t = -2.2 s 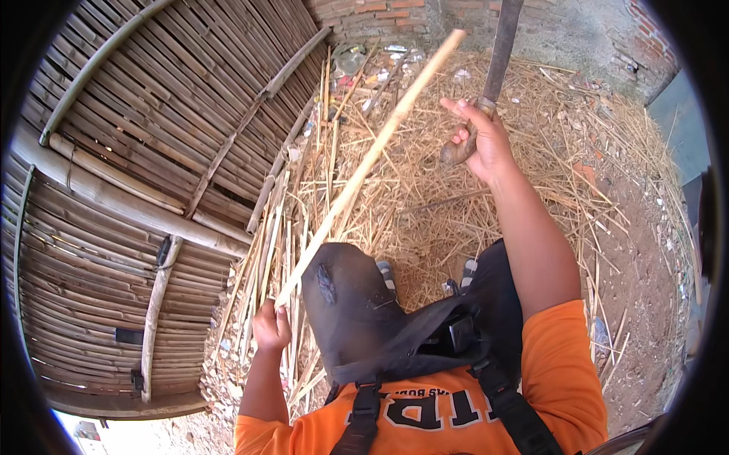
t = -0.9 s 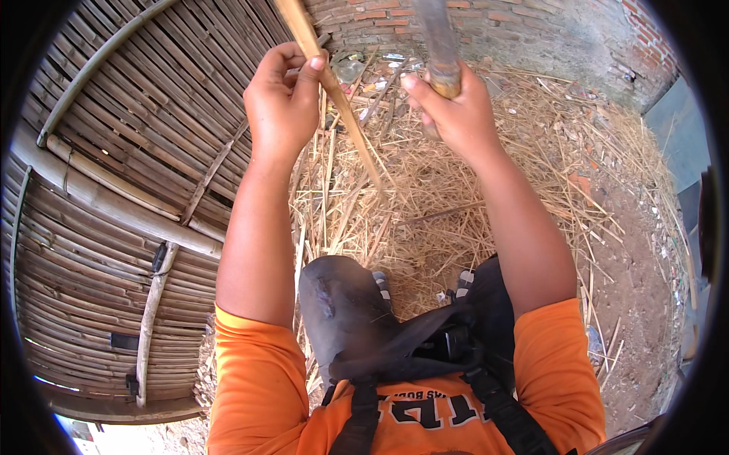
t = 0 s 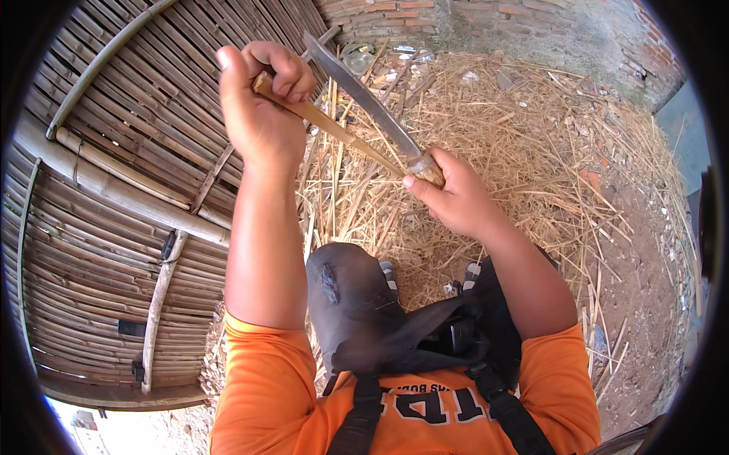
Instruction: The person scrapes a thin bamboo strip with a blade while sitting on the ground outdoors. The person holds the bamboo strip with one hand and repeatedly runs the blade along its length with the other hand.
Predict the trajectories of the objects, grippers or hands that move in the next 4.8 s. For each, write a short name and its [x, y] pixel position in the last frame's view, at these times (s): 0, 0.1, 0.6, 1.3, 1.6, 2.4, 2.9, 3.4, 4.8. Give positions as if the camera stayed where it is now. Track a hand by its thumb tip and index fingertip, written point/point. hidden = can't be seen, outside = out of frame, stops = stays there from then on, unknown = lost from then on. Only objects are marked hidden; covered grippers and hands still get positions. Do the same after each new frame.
machete with wooden handle: [376, 111] [373, 113] [376, 150] [384, 147] [379, 147] [390, 110] [396, 145] [350, 156] [373, 168]
long yellowish bamboo strip: [336, 130] [344, 130] [359, 140] [371, 145] [357, 147] [363, 148] [355, 145] [353, 154] [359, 156]
left hand: [208, 53]/[285, 67] [248, 43]/[291, 78] [264, 64]/[306, 87] [270, 57]/[308, 82] [257, 72]/[296, 90] [261, 76]/[300, 93] [253, 66]/[289, 89] [226, 98]/[274, 112] [243, 96]/[285, 116]
right hand: [407, 181]/[417, 172] [407, 185]/[420, 175] [410, 199]/[425, 189] [406, 192]/[418, 180] [398, 196]/[405, 194] [404, 187]/[409, 169] [417, 195]/[426, 183] [387, 219]/[392, 199] [406, 215]/[411, 199]

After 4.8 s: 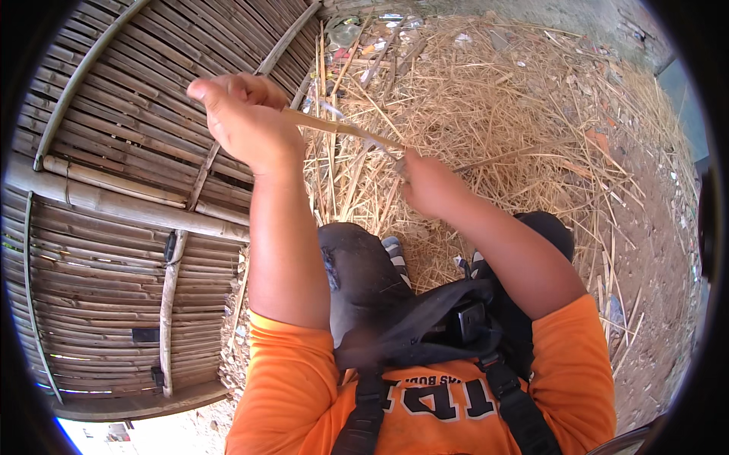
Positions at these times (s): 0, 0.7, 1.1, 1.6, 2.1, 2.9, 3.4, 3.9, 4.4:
machete with wooden handle: [367, 139] [389, 141] [362, 136] [361, 109] [359, 144] [389, 138] [383, 146] [376, 150] [403, 150]
long yellowish bamboo strip: [338, 127] [336, 130] [339, 130] [337, 131] [328, 131] [318, 133] [310, 136] [303, 147] [303, 152]
left hand: [195, 83]/[250, 95] [205, 84]/[243, 117] [213, 76]/[251, 113] [206, 81]/[238, 124] [185, 95]/[226, 121] [184, 103]/[215, 129] [176, 110]/[202, 133] [164, 139]/[196, 165] [162, 153]/[196, 178]
right hand: [408, 187]/[412, 169] [420, 182]/[424, 169] [397, 192]/[403, 171] [400, 175]/[404, 155] [388, 192]/[393, 174] [413, 172]/[416, 164] [410, 184]/[413, 172] [406, 188]/[407, 175] [409, 181]/[419, 182]

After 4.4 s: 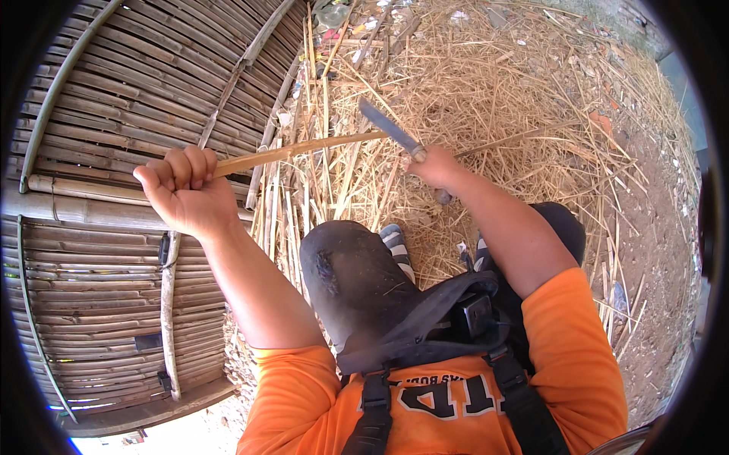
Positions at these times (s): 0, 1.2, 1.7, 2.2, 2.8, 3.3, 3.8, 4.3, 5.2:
machete with wooden handle: [400, 135] [332, 134] [325, 112] [319, 130] [341, 136] [334, 139] [352, 100] [333, 79] [338, 139]
long yellowish bamboo strip: [290, 150] [293, 145] [294, 140] [302, 137] [301, 139] [267, 176] [297, 157] [302, 157] [290, 148]
left hand: [133, 170]/[173, 192] [143, 145]/[184, 170] [143, 134]/[181, 153] [144, 138]/[180, 146] [147, 131]/[184, 142] [59, 259]/[105, 269] [75, 216]/[140, 200] [90, 187]/[148, 191] [111, 152]/[148, 161]
right hand: [408, 169]/[419, 169] [373, 176]/[380, 161] [371, 178]/[373, 159] [370, 180]/[373, 157] [385, 188]/[386, 168] [400, 182]/[395, 162] [408, 159]/[402, 131] [380, 164]/[383, 141] [388, 184]/[388, 168]

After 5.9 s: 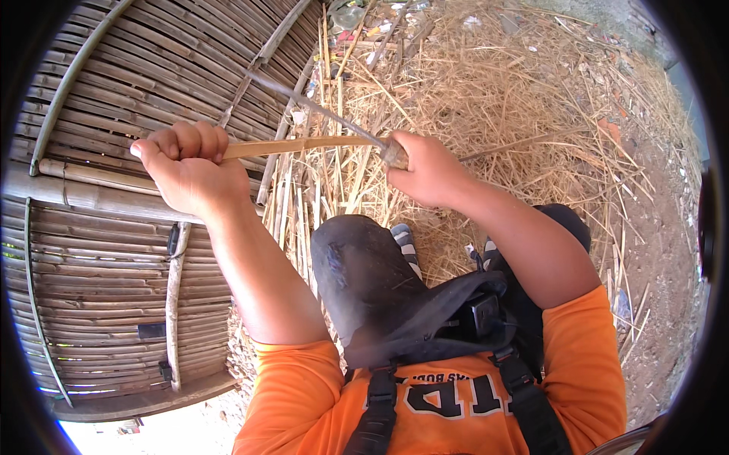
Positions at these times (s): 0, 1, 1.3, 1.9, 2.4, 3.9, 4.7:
machete with wooden handle: [339, 119] [350, 150] [353, 146] [362, 144] [362, 146] [340, 116] [369, 140]
left hand: [137, 141]/[175, 155] [146, 128]/[182, 149] [144, 151]/[177, 172] [142, 148]/[173, 168] [141, 149]/[174, 170] [152, 155]/[181, 168] [155, 150]/[193, 167]
right hand: [390, 173]/[392, 155] [391, 186]/[392, 166] [392, 191]/[391, 176] [399, 185]/[400, 171] [402, 190]/[402, 178] [390, 169]/[390, 154] [400, 183]/[401, 168]

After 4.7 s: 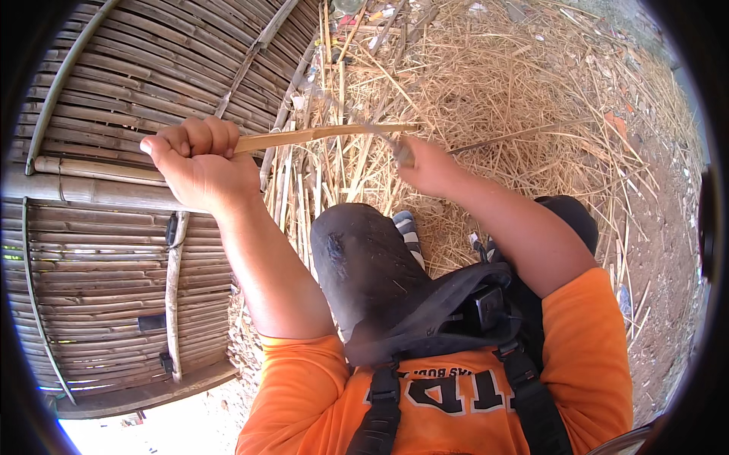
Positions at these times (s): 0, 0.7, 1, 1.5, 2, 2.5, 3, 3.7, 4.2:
machete with wooden handle: [370, 126] [351, 116] [330, 148] [322, 157] [345, 172] [358, 154] [355, 137] [352, 155] [339, 150]
long yellowish bamboo strip: [312, 134] [300, 210] [293, 232] [306, 233] [298, 206] [288, 203] [283, 202] [311, 170] [298, 178]
left hand: [144, 142]/[184, 158] [119, 354]/[155, 354] [122, 397]/[152, 388] [144, 421]/[164, 387] [116, 358]/[155, 354] [114, 370]/[151, 360] [114, 386]/[144, 374] [133, 270]/[173, 278] [106, 354]/[132, 355]
right hand: [403, 171]/[403, 155] [396, 168]/[395, 151] [385, 185]/[380, 165] [393, 191]/[391, 174] [397, 197]/[393, 176] [411, 179]/[408, 165] [405, 173]/[405, 162] [406, 177]/[402, 162] [409, 166]/[407, 147]

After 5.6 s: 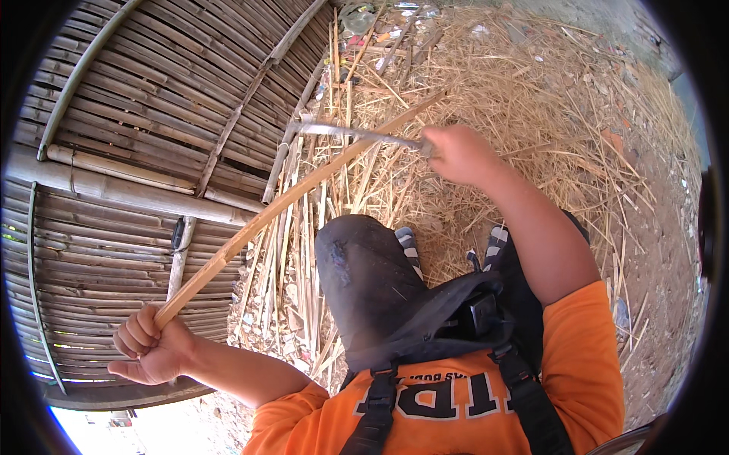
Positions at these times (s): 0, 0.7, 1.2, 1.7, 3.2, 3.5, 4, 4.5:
machete with wooden handle: [376, 136] [363, 147] [417, 84] [443, 61] [557, 104] [552, 104] [548, 104] [545, 105]
long yellowish bamboo strip: [296, 192] [282, 196] [217, 201] [280, 206] stops
thin pale bamboo strip: hidden hidden hidden hidden [341, 286] [341, 289] [336, 291] [305, 291]
left hand: [110, 361]/[138, 355] [114, 379]/[139, 365] [117, 355]/[141, 353] [249, 296]/[256, 299] [363, 295]/[349, 299] [370, 297]/[359, 298] [347, 293]/[342, 296] [317, 295]/[306, 293]
right hand: [435, 161]/[427, 152] [427, 171]/[424, 161] [458, 134]/[460, 121] [466, 121]/[473, 103] [561, 141]/[566, 141] [557, 143]/[563, 142] [553, 142]/[560, 141] [551, 142]/[557, 141]

